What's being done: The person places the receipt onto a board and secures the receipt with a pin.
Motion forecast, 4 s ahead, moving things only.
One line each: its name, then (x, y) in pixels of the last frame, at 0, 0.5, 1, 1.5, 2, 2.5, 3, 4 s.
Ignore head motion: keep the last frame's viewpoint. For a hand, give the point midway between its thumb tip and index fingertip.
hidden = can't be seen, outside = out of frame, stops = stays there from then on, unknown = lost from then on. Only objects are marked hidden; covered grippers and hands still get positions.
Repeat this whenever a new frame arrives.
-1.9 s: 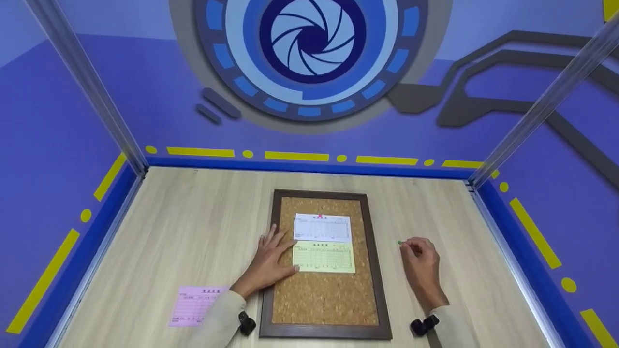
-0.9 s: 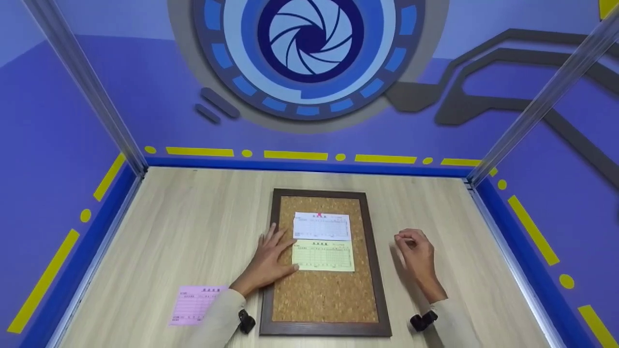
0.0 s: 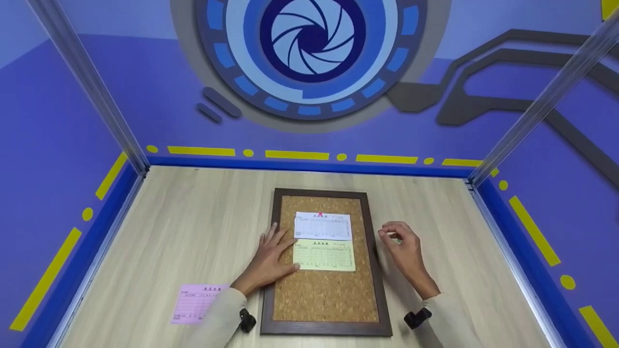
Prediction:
red pushpin: (380, 232) (372, 235) (364, 238) (357, 240) (352, 240) (346, 241) (341, 240) (332, 240)
right hand: (384, 237) (374, 239) (366, 243) (360, 245) (354, 244) (350, 245) (344, 247) (335, 244)

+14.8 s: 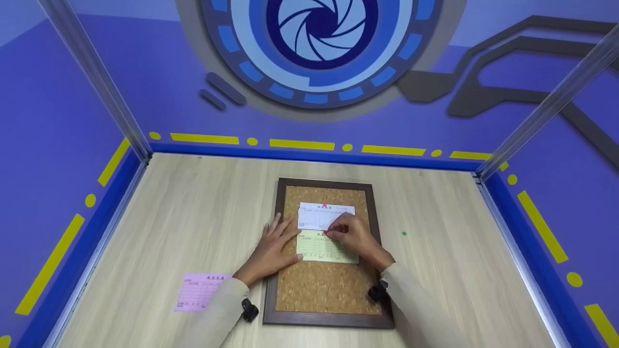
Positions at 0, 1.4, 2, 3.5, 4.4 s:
right hand: (331, 236) (329, 237) (329, 238) (371, 231) (377, 238)

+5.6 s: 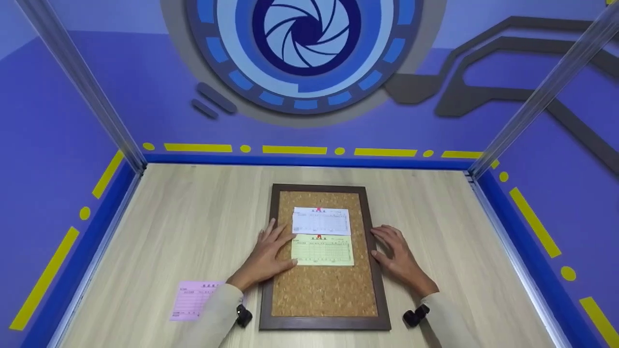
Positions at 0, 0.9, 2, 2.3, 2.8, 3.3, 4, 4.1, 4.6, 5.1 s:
left hand: (300, 250) (271, 245) (242, 254) (231, 259) (208, 271) (196, 284) (192, 287) (192, 287) (190, 290) (187, 290)

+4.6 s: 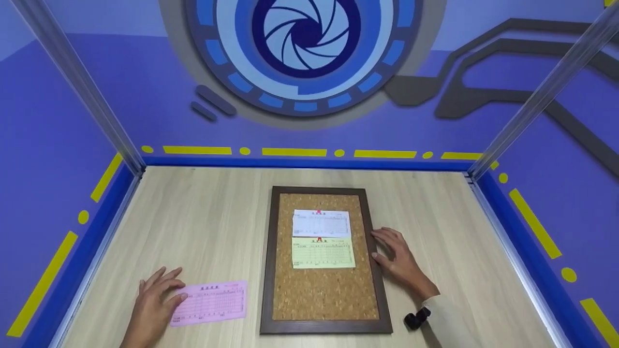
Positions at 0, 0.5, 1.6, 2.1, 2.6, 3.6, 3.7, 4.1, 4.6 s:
pink receipt: (209, 303) (210, 293) (206, 279) (210, 273) (213, 265) (233, 252) (236, 252) (242, 250) (249, 250)
left hand: (190, 294) (187, 294) (182, 274) (186, 269) (190, 262) (212, 246) (216, 246) (222, 244) (230, 244)
right hand: (375, 246) (375, 245) (374, 246) (375, 246) (375, 246) (375, 246) (375, 246) (375, 245) (361, 241)

